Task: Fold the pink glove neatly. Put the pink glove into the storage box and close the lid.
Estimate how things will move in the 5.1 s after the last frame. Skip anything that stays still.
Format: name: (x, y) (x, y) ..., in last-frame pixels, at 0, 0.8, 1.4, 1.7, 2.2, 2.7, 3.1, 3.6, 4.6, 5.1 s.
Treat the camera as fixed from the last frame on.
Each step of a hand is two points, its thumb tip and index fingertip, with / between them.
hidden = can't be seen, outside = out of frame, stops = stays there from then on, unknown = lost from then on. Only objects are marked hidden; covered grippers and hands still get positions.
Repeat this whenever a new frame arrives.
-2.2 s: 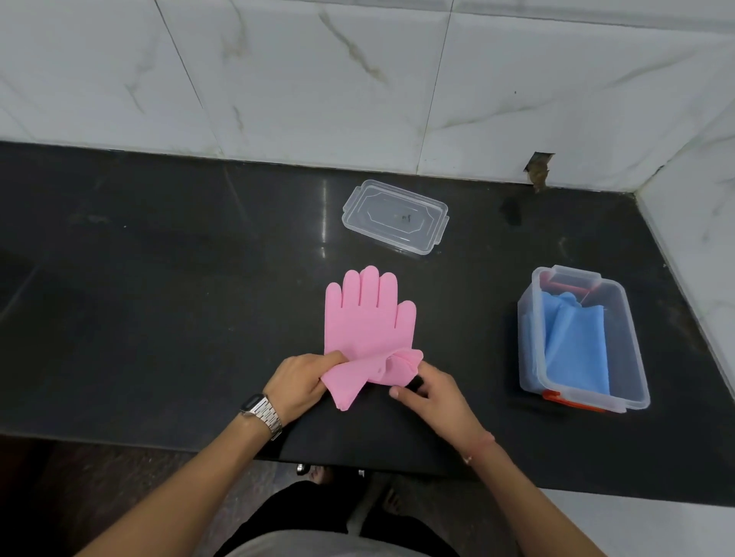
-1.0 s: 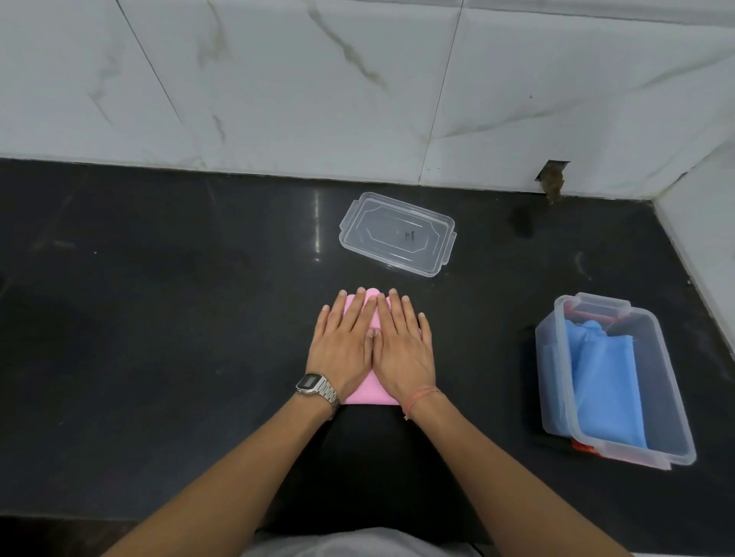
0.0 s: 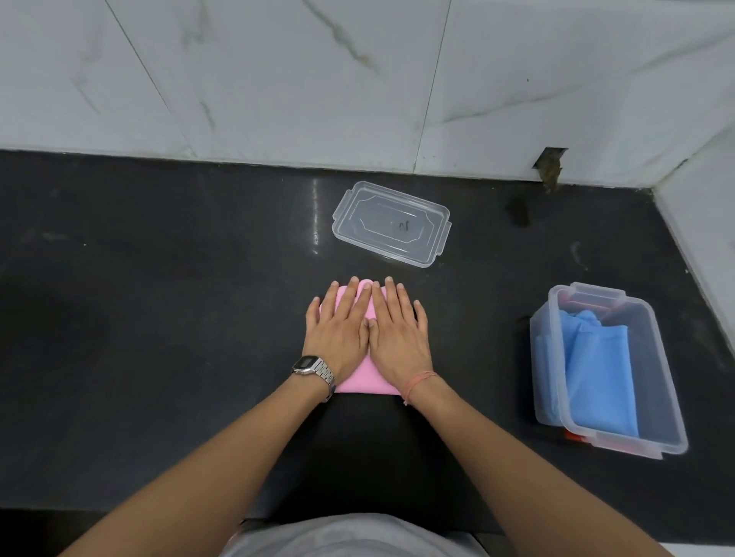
pink rubber glove: (367, 339) (368, 336) (366, 339) (365, 347) (414, 371) (649, 371) (642, 374) (604, 353) (576, 327) (575, 334)
clear storage box with red latches: (606, 370) (606, 370) (606, 370) (606, 370) (606, 370) (606, 370) (606, 370) (606, 370) (588, 357) (585, 357)
left hand: (363, 319)/(364, 285) (365, 314)/(362, 282) (349, 334)/(313, 291) (352, 339)/(324, 319) (404, 352)/(413, 344) (644, 356)/(639, 348) (619, 359)/(606, 353) (607, 373)/(581, 344) (633, 381)/(654, 324) (634, 372)/(629, 312)
right hand: (376, 317)/(379, 282) (376, 314)/(379, 280) (384, 341)/(413, 296) (387, 353)/(427, 315) (430, 362)/(432, 353) (660, 377)/(665, 356) (664, 374)/(663, 355) (624, 364)/(621, 346) (653, 353)/(638, 338) (659, 375)/(633, 359)

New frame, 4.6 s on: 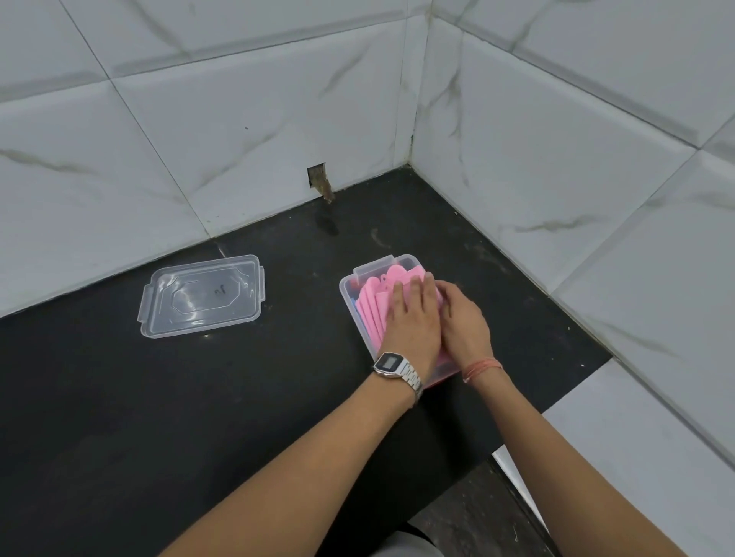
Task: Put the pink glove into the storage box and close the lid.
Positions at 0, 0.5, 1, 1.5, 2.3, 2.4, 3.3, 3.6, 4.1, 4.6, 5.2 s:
pink rubber glove: (385, 304) (387, 311) (388, 317) (389, 318) (387, 327) (388, 327) (320, 358) (249, 402) (208, 450) (211, 437) (211, 437)
clear plastic lid: (202, 295) (202, 295) (202, 295) (202, 295) (202, 295) (202, 295) (202, 295) (202, 295) (202, 295) (201, 293) (162, 280)
clear storage box with red latches: (401, 324) (398, 325) (397, 328) (398, 328) (399, 329) (400, 328) (327, 369) (251, 412) (208, 440) (213, 437) (205, 438)
left hand: (438, 322)/(427, 273) (438, 315)/(411, 273) (432, 318)/(411, 281) (434, 319)/(411, 284) (358, 309)/(343, 272) (357, 307)/(342, 271) (294, 341)/(269, 303) (202, 396)/(175, 352) (153, 425)/(124, 383) (157, 425)/(124, 381) (152, 423)/(117, 383)
right hand: (440, 294)/(430, 286) (451, 308)/(435, 305) (448, 306)/(437, 302) (440, 309)/(437, 298) (387, 382)/(353, 307) (386, 383)/(353, 305) (310, 419)/(281, 340) (238, 473)/(200, 386) (172, 468)/(160, 410) (220, 312)/(213, 312) (192, 303)/(193, 296)

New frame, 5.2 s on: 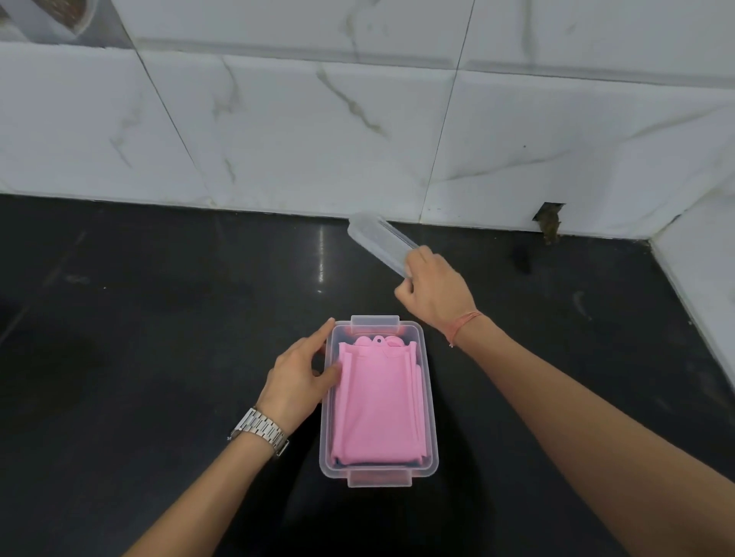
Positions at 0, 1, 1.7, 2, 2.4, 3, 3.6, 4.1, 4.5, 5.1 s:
clear plastic lid: (385, 245) (379, 393) (378, 394) (382, 388) (382, 386) (382, 389) (377, 397) stops
clear storage box with red latches: (378, 401) (377, 408) (376, 405) (380, 399) (381, 396) (380, 398) (376, 408) (376, 414) (379, 410) (381, 416)
left hand: (343, 360)/(332, 312) (328, 411)/(323, 373) (330, 419)/(327, 388) (337, 323)/(338, 328) (350, 319)/(342, 330) (354, 318)/(346, 322) (335, 382)/(330, 389) (334, 436)/(329, 436) (345, 456)/(330, 459) (340, 459)/(312, 435)
right hand: (408, 279)/(411, 274) (419, 386)/(409, 367) (418, 394)/(413, 374) (420, 325)/(410, 341) (404, 315)/(404, 322) (390, 319)/(395, 325) (416, 373)/(410, 372) (418, 423)/(416, 421) (420, 440)/(423, 439) (427, 452)/(427, 461)

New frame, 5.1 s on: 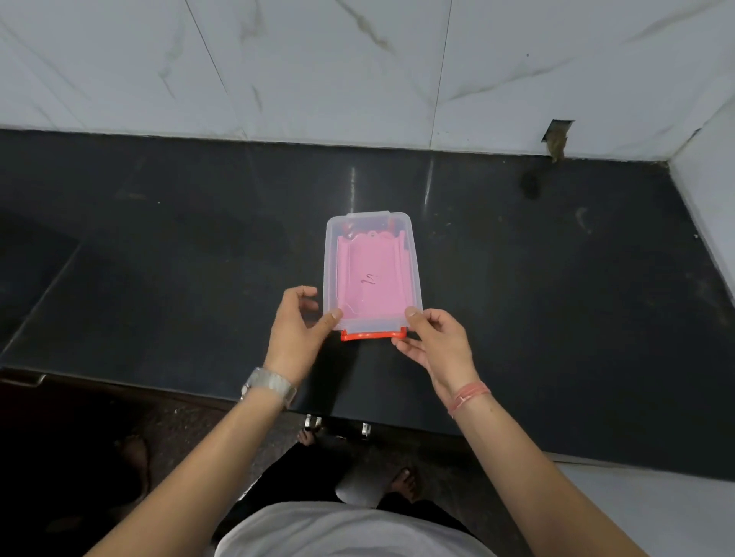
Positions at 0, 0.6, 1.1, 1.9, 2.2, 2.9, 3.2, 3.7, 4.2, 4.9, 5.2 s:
clear plastic lid: (372, 272) (371, 271) (369, 269) (371, 322) (374, 317) (390, 290) (389, 290) (390, 291) (390, 289) (391, 288) (407, 283)
clear storage box with red latches: (372, 279) (371, 276) (369, 276) (371, 324) (374, 319) (390, 294) (389, 296) (390, 295) (390, 294) (391, 291) (406, 287)
left hand: (337, 309)/(316, 293) (364, 340)/(359, 320) (368, 329)/(358, 328) (349, 270)/(354, 277) (337, 283)/(337, 290) (356, 340)/(368, 330) (379, 367)/(371, 332) (378, 362)/(373, 333) (374, 349)/(370, 341) (346, 298)/(352, 298) (372, 282)/(369, 285)
right hand: (408, 308)/(410, 318) (392, 344)/(391, 316) (398, 329)/(396, 320) (443, 309)/(419, 280) (414, 319)/(441, 275) (428, 333)/(452, 312) (420, 341)/(438, 314) (413, 364)/(417, 339) (412, 349)/(417, 344) (428, 299)/(436, 279) (444, 268)/(444, 249)

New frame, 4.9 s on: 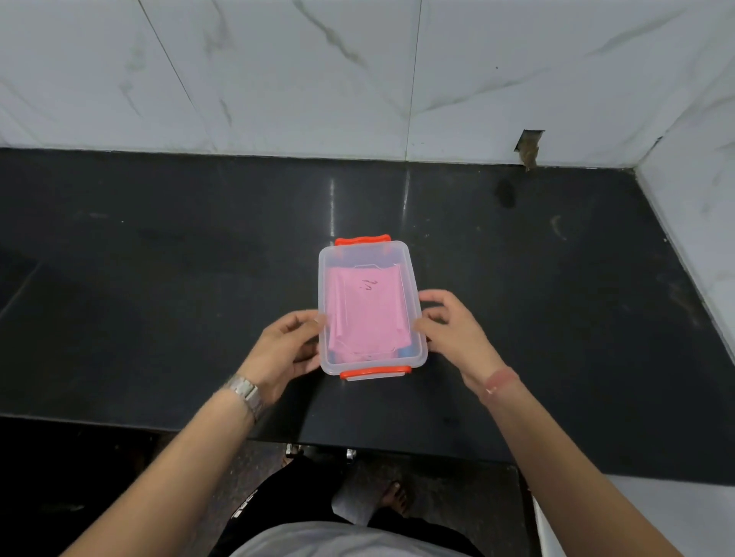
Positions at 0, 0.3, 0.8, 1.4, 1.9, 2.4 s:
clear plastic lid: (371, 307) (387, 301) (504, 291) (599, 289) (652, 294) (667, 295)
clear storage box with red latches: (371, 310) (387, 304) (502, 296) (596, 295) (647, 299) (659, 301)
left hand: (324, 319)/(330, 318) (352, 301)/(348, 304) (476, 291)/(470, 292) (576, 291)/(570, 292) (627, 286)/(622, 291) (641, 285)/(632, 291)
right hand: (410, 316)/(417, 296) (425, 283)/(424, 263) (544, 284)/(551, 260) (652, 292)/(651, 265) (717, 304)/(715, 272) (727, 309)/(734, 273)

